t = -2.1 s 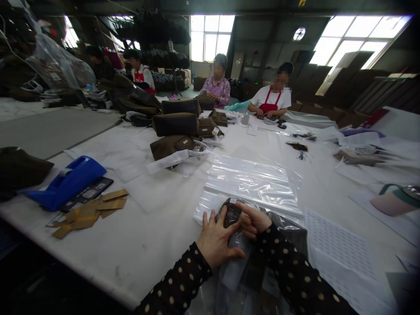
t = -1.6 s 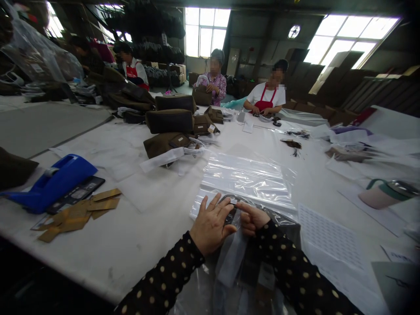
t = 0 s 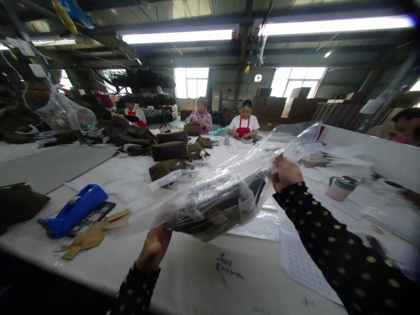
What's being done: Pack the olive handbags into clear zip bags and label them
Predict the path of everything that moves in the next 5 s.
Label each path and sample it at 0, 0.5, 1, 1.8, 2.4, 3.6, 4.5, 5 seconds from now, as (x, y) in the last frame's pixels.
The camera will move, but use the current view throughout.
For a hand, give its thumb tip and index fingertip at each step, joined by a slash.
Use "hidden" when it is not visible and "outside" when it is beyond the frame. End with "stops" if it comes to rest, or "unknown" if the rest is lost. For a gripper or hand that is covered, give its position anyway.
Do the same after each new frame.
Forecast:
olive handbag with wrapped handles: (220, 206) (231, 227) (235, 194) (232, 230) (233, 229) (233, 223) (233, 223) (232, 226)
clear zip bag: (220, 188) (236, 210) (239, 177) (239, 259) (238, 256) (235, 237) (237, 242) (236, 252)
left hand: (155, 248)/(177, 209) (192, 171)/(192, 173) (189, 138)/(188, 143) (187, 276)/(189, 280) (220, 234)/(218, 236) (232, 243)/(228, 226) (230, 244)/(227, 226) (226, 246)/(224, 229)
right hand: (275, 151)/(277, 161) (308, 183)/(307, 185) (310, 145)/(307, 153) outside/(239, 310) outside outside outside (305, 253)/(302, 242)

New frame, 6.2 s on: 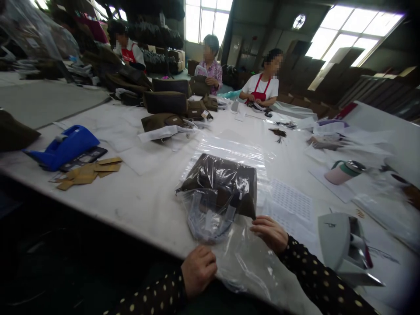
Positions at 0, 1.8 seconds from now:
olive handbag with wrapped handles: (220, 186) (211, 195)
clear zip bag: (226, 219) (210, 200)
left hand: (216, 271)/(217, 269) (199, 214)/(199, 198)
right hand: (259, 234)/(253, 229) (218, 177)/(229, 173)

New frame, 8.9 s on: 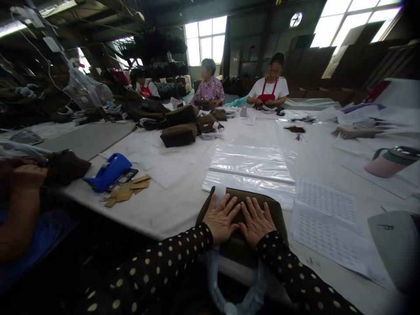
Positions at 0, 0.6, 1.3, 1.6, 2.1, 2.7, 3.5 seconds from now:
olive handbag with wrapped handles: (241, 227) (244, 222) (241, 213) (241, 213) (241, 213) (239, 216) (244, 210)
left hand: (241, 225)/(242, 204) (233, 221)/(240, 200) (231, 178)/(229, 176) (233, 178)/(231, 176) (237, 173)/(237, 176) (230, 176)/(230, 177) (236, 172)/(233, 167)
right hand: (241, 220)/(241, 202) (243, 217)/(243, 197) (262, 180)/(260, 181) (255, 186)/(255, 185) (288, 231)/(291, 223) (257, 199)/(256, 191) (265, 175)/(262, 176)

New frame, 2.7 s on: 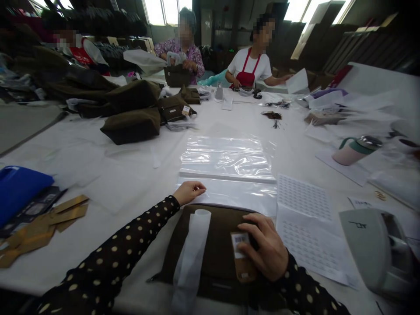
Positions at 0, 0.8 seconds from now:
olive handbag with wrapped handles: (220, 254) (225, 241)
left hand: (206, 191)/(205, 191) (213, 186)/(208, 177)
right hand: (242, 239)/(240, 226) (247, 185)/(243, 184)

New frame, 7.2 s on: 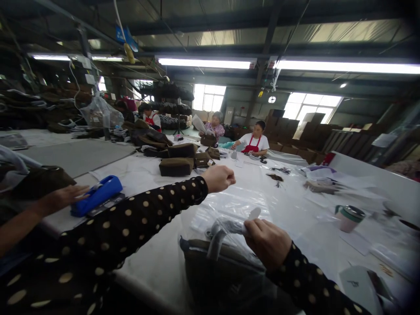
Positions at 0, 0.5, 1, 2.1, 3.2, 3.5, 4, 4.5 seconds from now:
olive handbag with wrapped handles: (226, 271) (238, 272) (241, 273) (227, 228) (228, 241) (230, 236) stops
clear zip bag: (226, 249) (241, 247) (250, 246) (231, 244) (232, 259) (237, 249) stops
left hand: (236, 182)/(233, 184) (197, 202)/(206, 188) (175, 164)/(181, 159) (195, 224)/(189, 238) (232, 246)/(236, 230) (289, 261)/(289, 254) (319, 294)/(320, 293) (301, 261)/(296, 245)
right hand: (250, 228)/(246, 227) (266, 221)/(266, 218) (371, 226)/(373, 202) (280, 268)/(281, 279) (243, 260)/(248, 237) outside/(333, 313) outside (337, 314)/(343, 308)

